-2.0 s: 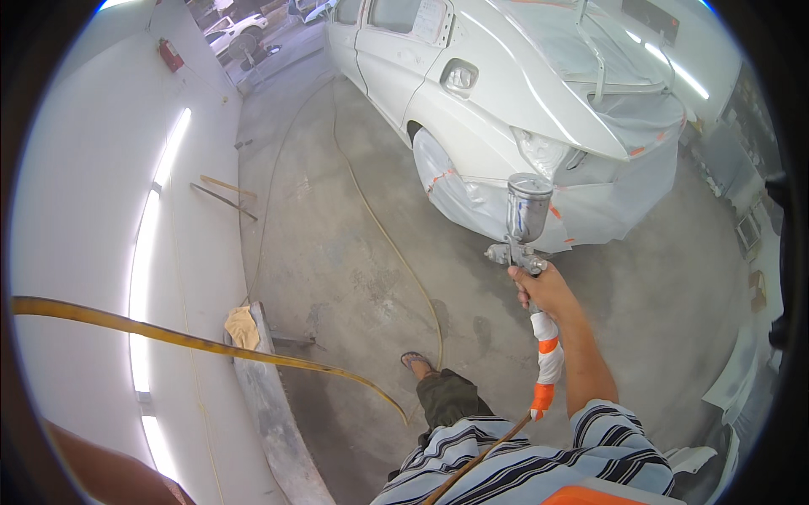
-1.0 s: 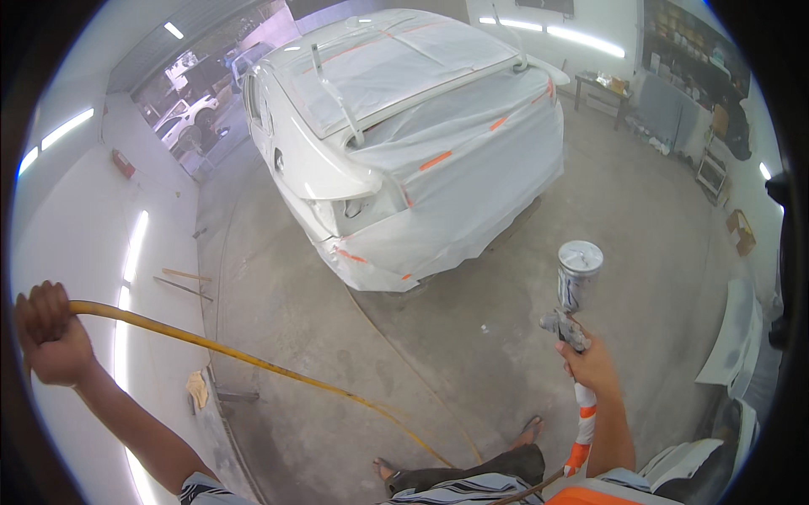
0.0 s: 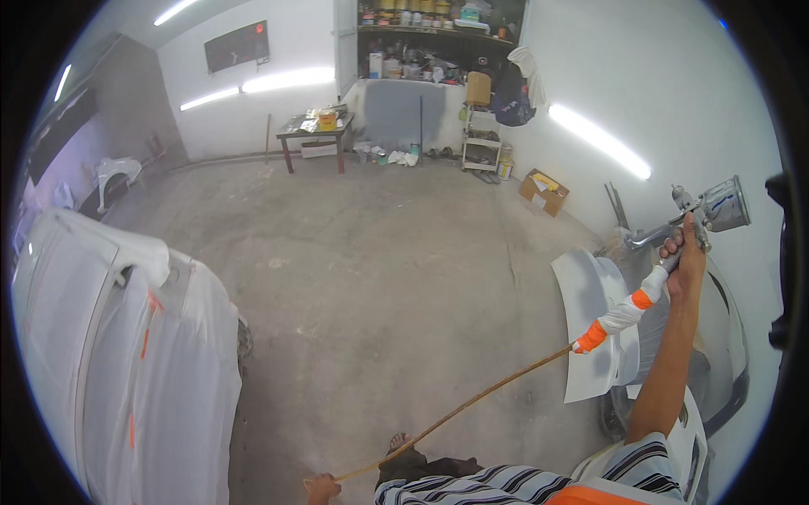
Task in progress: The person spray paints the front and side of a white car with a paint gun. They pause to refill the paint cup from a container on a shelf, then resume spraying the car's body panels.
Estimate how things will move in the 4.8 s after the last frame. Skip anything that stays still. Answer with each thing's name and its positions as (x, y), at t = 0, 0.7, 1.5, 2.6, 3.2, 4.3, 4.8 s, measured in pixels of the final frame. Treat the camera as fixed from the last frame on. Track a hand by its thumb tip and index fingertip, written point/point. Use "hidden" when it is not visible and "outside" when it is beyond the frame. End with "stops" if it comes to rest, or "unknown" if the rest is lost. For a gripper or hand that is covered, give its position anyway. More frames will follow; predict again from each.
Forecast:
metal paint spray gun with cup: (702, 212) (469, 131) (423, 109) (420, 93) (393, 91) (377, 92) (386, 90)
yellow air hose: (442, 420) (400, 241) hidden hidden hidden hidden hidden
round metal paint cup lid: (741, 201) (492, 112) (430, 99) (445, 76) (453, 87) hidden hidden
left hand: (336, 484)/(330, 478) (474, 158)/(453, 136) (423, 114)/(415, 112) (417, 95)/(414, 93) (395, 91)/(396, 92) (379, 93)/(379, 95) (386, 91)/(384, 91)
right hand: (690, 214)/(684, 228) (460, 139)/(458, 143) (453, 121)/(447, 126) (451, 71)/(445, 74) (456, 82)/(458, 87) (419, 69)/(417, 71) (416, 69)/(417, 71)

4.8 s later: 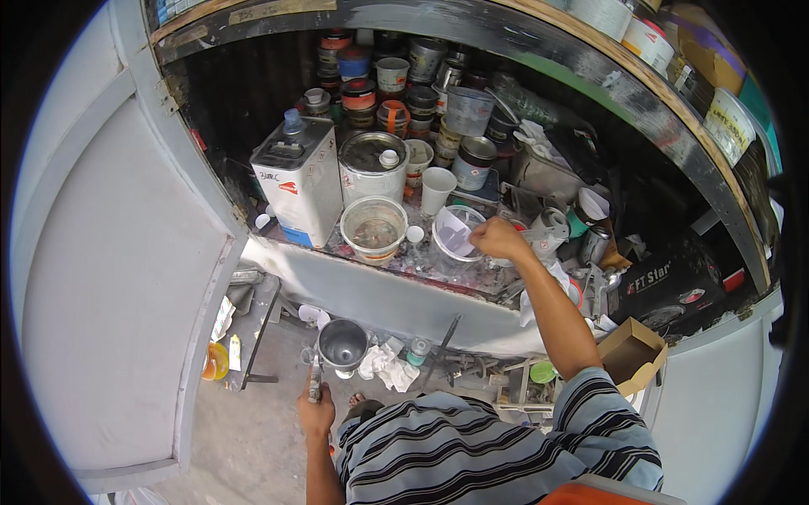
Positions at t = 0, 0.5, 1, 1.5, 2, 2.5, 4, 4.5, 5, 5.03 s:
metal paint spray gun with cup: (329, 360) (346, 357) (363, 339) (393, 305) (378, 321) (401, 314) (416, 288) (406, 292) (379, 316) (375, 318)
white paper cone strainer: (456, 231) (451, 231) (472, 214) (429, 271) (405, 292) (430, 284) (448, 253) (433, 257) (404, 278) (400, 282)
clear plastic mixing cup: (460, 236) (460, 236) (460, 236) (460, 236) (458, 234) (483, 234) (472, 212) (470, 210) (470, 228) (468, 230)
flat metal mixing stick: (530, 238) (530, 238) (530, 238) (530, 238) (506, 235) (544, 246) (523, 303) (531, 277) (521, 239) (518, 240)
left hand: (323, 386)/(316, 383) (342, 385)/(333, 366) (351, 367)/(347, 367) (383, 329)/(376, 303) (372, 343)/(363, 316) (386, 340)/(381, 313) (397, 319)/(394, 290) (391, 324)/(386, 299) (374, 339)/(366, 318) (371, 341)/(363, 319)
right hand: (473, 240)/(473, 241) (465, 244)/(465, 247) (494, 223)/(495, 227) (458, 272)/(457, 275) (480, 232)/(484, 240) (511, 233)/(515, 216) (491, 251)/(490, 235) (495, 229)/(499, 210) (494, 230)/(497, 232) (491, 231)/(494, 233)

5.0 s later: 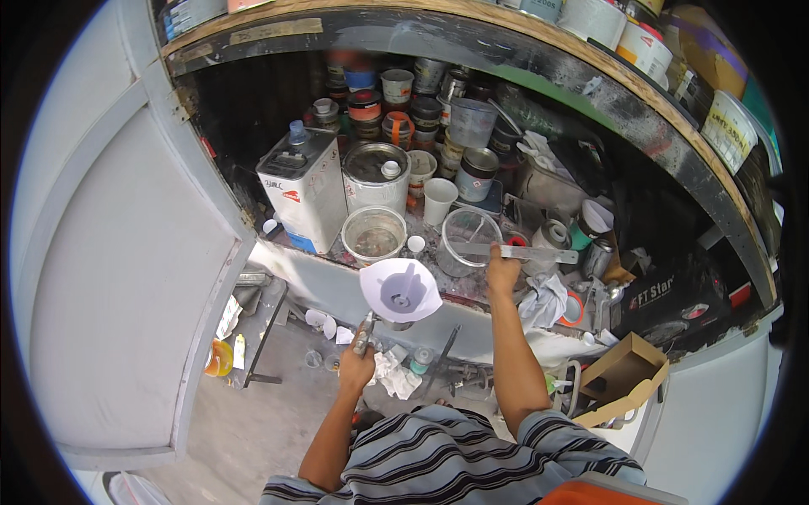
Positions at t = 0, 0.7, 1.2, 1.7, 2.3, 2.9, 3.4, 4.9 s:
metal paint spray gun with cup: (374, 324) (315, 341) (290, 352) (280, 350) (281, 336) (294, 323) (311, 310) (341, 303)
white paper cone strainer: (401, 290) (340, 305) (317, 316) (304, 313) (302, 303) (317, 291) (343, 283) (385, 282)
clear plastic mixing cup: (469, 241) (424, 227) stops
paint-stained plastic mixing tub: (374, 235) (374, 235) (374, 235) (374, 235) (374, 235) (379, 238) (387, 240) (423, 260)
flat metal mixing stick: (518, 252) (517, 224) (411, 204) (401, 209) (405, 207) (431, 255) (421, 257) (482, 250)
left hand: (369, 347)/(363, 326) (315, 353)/(315, 356) (291, 364)/(286, 347) (281, 359)/(281, 360) (283, 351)/(282, 357) (292, 341)/(291, 347) (306, 338)/(294, 306) (330, 336)/(321, 300)
right hand: (491, 243)/(495, 245) (497, 217)/(498, 219) (392, 214)/(398, 212) (380, 224)/(393, 228) (380, 215)/(392, 219) (411, 239)/(422, 237) (401, 250)/(393, 263) (456, 263)/(455, 273)

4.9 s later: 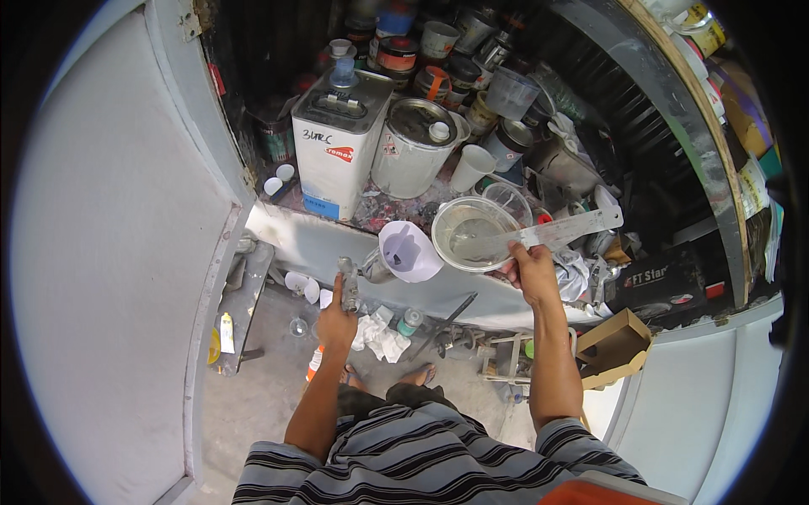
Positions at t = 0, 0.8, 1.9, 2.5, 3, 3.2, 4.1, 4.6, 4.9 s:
metal paint spray gun with cup: (360, 275) (386, 264) (420, 255) (426, 252) (428, 252) (428, 251) (433, 254) (437, 252) (439, 251)
white paper cone strainer: (410, 251) (438, 241) (471, 231) (476, 231) (478, 230) (478, 229) (485, 230) (489, 228) (490, 226)
paint-stained plastic mixing tub: (475, 235) (496, 224) (533, 219) (542, 221) (543, 222) (542, 223) (548, 222) (552, 220) (555, 220)
flat metal mixing stick: (544, 234) (568, 206) (599, 200) (607, 200) (608, 199) (607, 197) (613, 192) stops
left hand: (348, 313)/(336, 273) (372, 305)/(361, 264) (404, 292)/(395, 254) (410, 290)/(401, 251) (411, 290)/(402, 251) (412, 289)/(403, 250) (417, 290)/(409, 251) stops
right hand: (511, 241)/(507, 251) (534, 223)/(531, 232) (568, 217)/(563, 221) (575, 219)/(572, 225) (576, 219)/(573, 226) (576, 220)/(573, 225) (581, 218)/(576, 226) stops

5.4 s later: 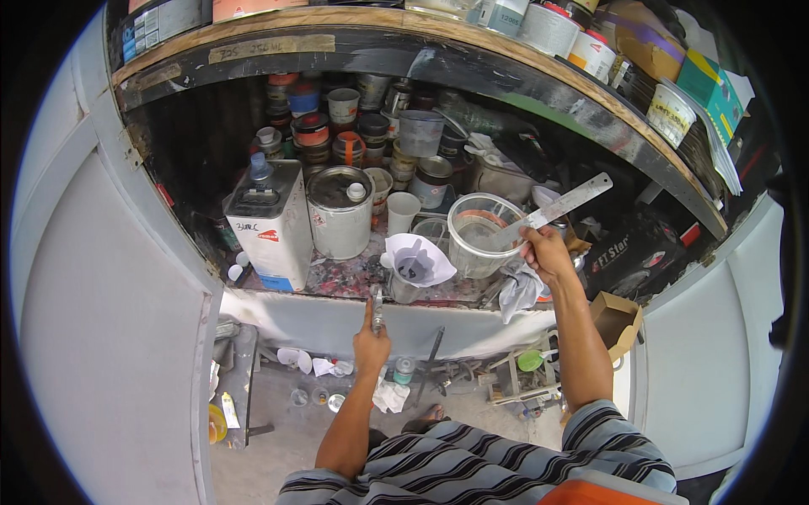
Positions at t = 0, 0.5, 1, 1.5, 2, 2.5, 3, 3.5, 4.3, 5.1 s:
metal paint spray gun with cup: (386, 297) (348, 313) (290, 363) (273, 378) (274, 383) (273, 386) (272, 395) (278, 405) (315, 363) (338, 293)
white paper cone strainer: (417, 260) (370, 274) (311, 320) (289, 335) (289, 338) (286, 339) (280, 347) (290, 357) (331, 317) (350, 244)
paint-stained plastic mixing tub: (485, 234) (496, 237) (491, 241) (494, 236) (490, 231) (491, 245) (431, 277) (371, 270) (366, 258) (376, 265)
flat metal mixing stick: (551, 211) (549, 199) (528, 188) (517, 174) (502, 173) (549, 219) (498, 259) (422, 252) (410, 248) (457, 240)
left hand: (382, 326)/(368, 299) (346, 340)/(332, 316) (295, 377)/(277, 357) (281, 393)/(264, 373) (280, 396)/(262, 375) (282, 394)/(283, 397) (280, 398)/(280, 407) (286, 410)/(270, 393) (325, 379)/(315, 371) (334, 328)/(317, 303)
right hand: (522, 228)/(520, 236) (522, 224)/(522, 227) (508, 223)/(520, 223) (508, 218)/(517, 214) (502, 215)/(509, 210) (520, 233)/(517, 240) (468, 275)/(467, 280) (401, 266)/(401, 269) (397, 266)/(396, 269) (381, 263)/(383, 256)

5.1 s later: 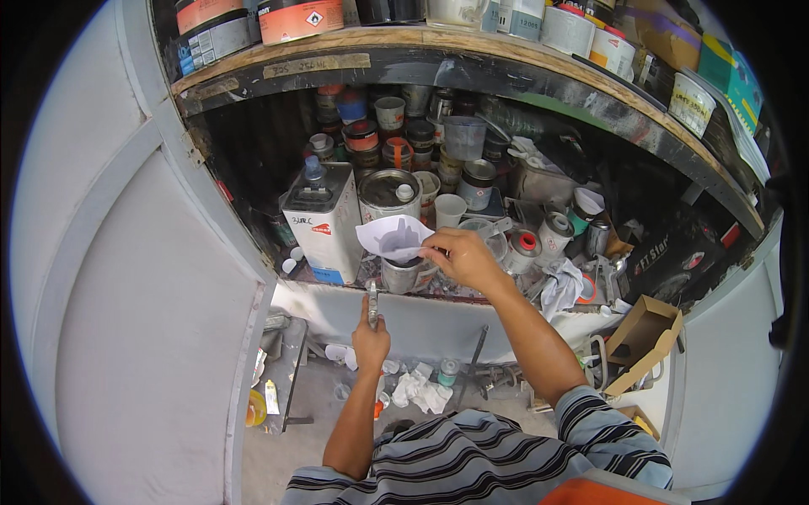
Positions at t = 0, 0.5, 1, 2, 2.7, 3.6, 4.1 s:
metal paint spray gun with cup: (386, 287) (383, 278) (377, 274) (351, 301) (371, 323) (471, 359) (474, 360)
round metal paint cup lid: (586, 287) (586, 287) (586, 287) (586, 287) (586, 287) (602, 274) (551, 310)
white paper cone strainer: (396, 237) (395, 206) (392, 207) (409, 254) stops
left hand: (380, 319)/(365, 295) (378, 313)/(362, 289) (372, 310)/(356, 285) (350, 333)/(344, 331) (376, 355)/(372, 359) (481, 376)/(480, 387) (486, 375)/(481, 387)
right hand: (424, 255)/(426, 249) (423, 228)/(427, 222) (420, 225)/(424, 218) (424, 274)/(428, 264) (589, 295)/(604, 281) (592, 289)/(598, 256) (548, 347)/(557, 292)

